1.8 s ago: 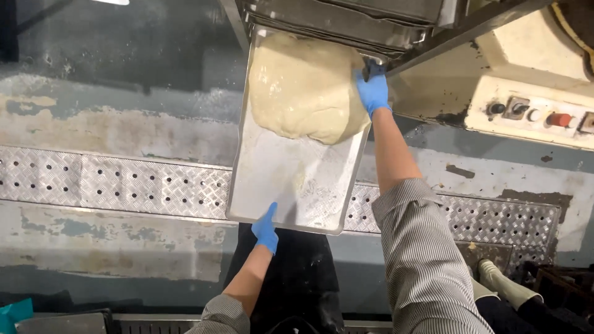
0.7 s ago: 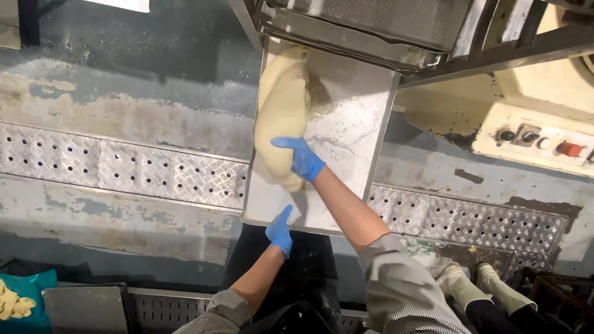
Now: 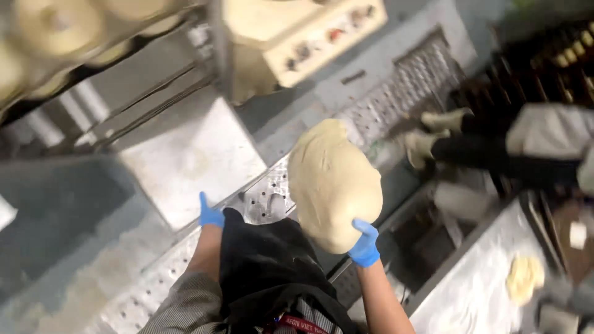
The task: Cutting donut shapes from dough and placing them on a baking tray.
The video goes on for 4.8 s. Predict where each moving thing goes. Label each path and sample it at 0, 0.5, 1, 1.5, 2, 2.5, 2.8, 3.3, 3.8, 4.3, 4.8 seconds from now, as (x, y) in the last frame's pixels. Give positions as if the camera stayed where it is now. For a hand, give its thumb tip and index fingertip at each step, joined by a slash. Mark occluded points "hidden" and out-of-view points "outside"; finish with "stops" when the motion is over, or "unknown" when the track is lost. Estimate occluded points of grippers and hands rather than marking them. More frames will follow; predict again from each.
large mass of pale dough: (334, 186) outside outside (463, 331) stops
metal tray with dough residue: (190, 158) (203, 143) (219, 157) (199, 196) (236, 252) (204, 200) (206, 172) (209, 143) hidden hidden hidden
left hand: (218, 208)/(205, 190) (216, 209)/(200, 193) (242, 227)/(231, 224) (217, 255)/(217, 249) (234, 291)/(224, 288) (195, 239)/(200, 238) (208, 212)/(213, 210) (228, 175)/(231, 169) (219, 173)/(226, 170) (308, 178)/(309, 181) (481, 249)/(481, 249)
right hand: (357, 222)/(347, 197) outside outside (427, 302)/(440, 311) (257, 270)/(252, 266) (230, 229)/(228, 228) (237, 199)/(236, 196) (234, 162)/(229, 162) (316, 191)/(312, 184) (437, 304)/(434, 291) outside

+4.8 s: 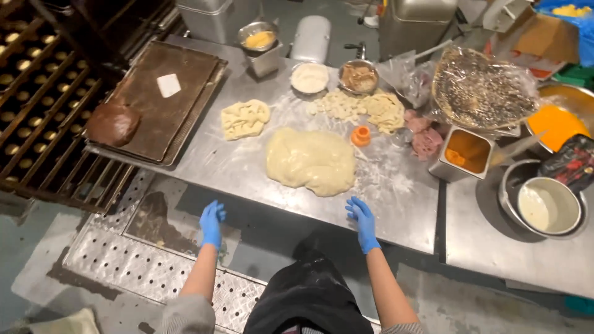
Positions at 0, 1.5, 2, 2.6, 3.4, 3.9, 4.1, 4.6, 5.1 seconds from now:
large mass of pale dough: (310, 161) (310, 161) (310, 161) (310, 161) (294, 150) (301, 157) (302, 161) (304, 155) (302, 151)
stringy bunch of dough scraps: (383, 111) (393, 55) (315, 95) (284, 139) (284, 145) (284, 145) (284, 145) hidden hidden
flat clump of dough scraps: (245, 119) (245, 119) (245, 119) (239, 112) (309, 125) (317, 153) (320, 159) hidden hidden
left hand: (215, 205)/(217, 199) (278, 151)/(272, 134) (265, 148)/(256, 134) (248, 118)/(246, 95) (309, 111)/(301, 105) (332, 139)/(326, 140) (325, 140)/(323, 140) (306, 129)/(303, 114) (306, 131)/(302, 115)
right hand: (355, 206)/(351, 197) (401, 40)/(406, 33) (319, 82)/(328, 70) (269, 136)/(279, 117) (340, 116)/(333, 107) (312, 136)/(316, 135) (312, 143)/(314, 145) (303, 134)/(307, 119) (301, 129)/(307, 115)

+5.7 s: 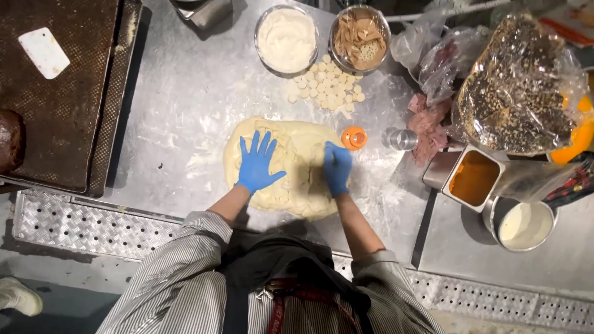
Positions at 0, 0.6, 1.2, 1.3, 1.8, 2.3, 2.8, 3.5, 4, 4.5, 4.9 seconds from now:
left hand: (285, 172)/(275, 138) (250, 171)/(244, 153) (195, 210)/(177, 198) (187, 213)/(170, 205) (147, 238)/(136, 232) (142, 245)/(133, 239) (154, 229)/(146, 223) (167, 221)/(159, 215) (176, 209)/(168, 202) (163, 230)/(153, 227) (163, 231)/(155, 228)
right hand: (325, 150)/(329, 141) (278, 53)/(269, 31) (261, 96)/(257, 90) (274, 109)/(268, 101) (340, 150)/(342, 143) (257, 185)/(255, 177) (366, 191)/(367, 186) (274, 200)/(272, 193) (307, 181)/(314, 163) (282, 68)/(282, 59) (270, 67)/(269, 60)

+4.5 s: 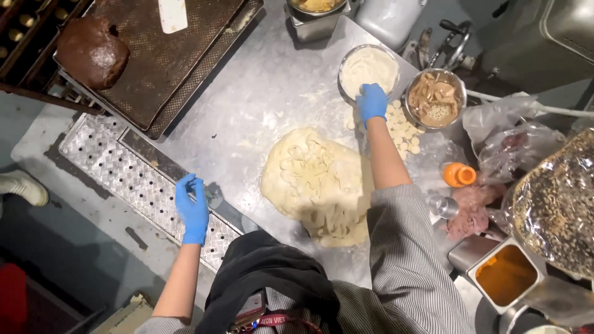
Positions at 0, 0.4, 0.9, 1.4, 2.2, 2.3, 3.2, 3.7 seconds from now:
left hand: (201, 183)/(195, 177) (200, 185)/(195, 179) (196, 174)/(193, 166) (186, 172)/(183, 164) (168, 165)/(168, 158) (178, 162)/(178, 155) (225, 146)/(226, 141) (170, 170)/(167, 163)
right hand: (356, 93)/(360, 86) (353, 84)/(356, 78) (341, 213)/(345, 208) (323, 177)/(327, 170) (420, 210)/(433, 204) (394, 205)/(405, 197) (362, 145)/(368, 137) (336, 121)/(342, 120)

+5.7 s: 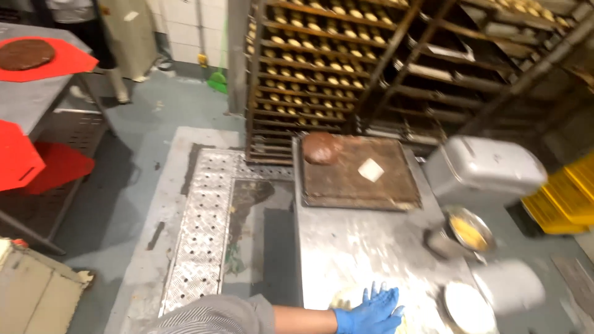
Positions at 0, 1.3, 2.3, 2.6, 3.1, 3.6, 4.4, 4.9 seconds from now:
large mass of pale dough: (362, 311) outside outside stops
left hand: (396, 320)/(394, 293) outside (410, 314)/(412, 324) (399, 309)/(401, 316) (399, 328)/(401, 319) outside (439, 325)/outside outside

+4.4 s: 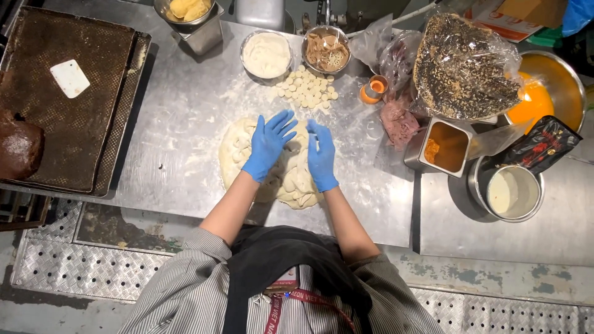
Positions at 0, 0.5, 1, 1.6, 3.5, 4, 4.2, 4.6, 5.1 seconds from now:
left hand: (262, 116)/(286, 116) (274, 112)/(300, 103) (314, 150)/(316, 129) (263, 155)/(264, 150) (303, 307)/(302, 296) outside outside outside outside
right hand: (314, 135)/(310, 136) (291, 142)/(295, 116) (317, 132)/(295, 127) (420, 242)/(417, 231) outside outside outside outside outside

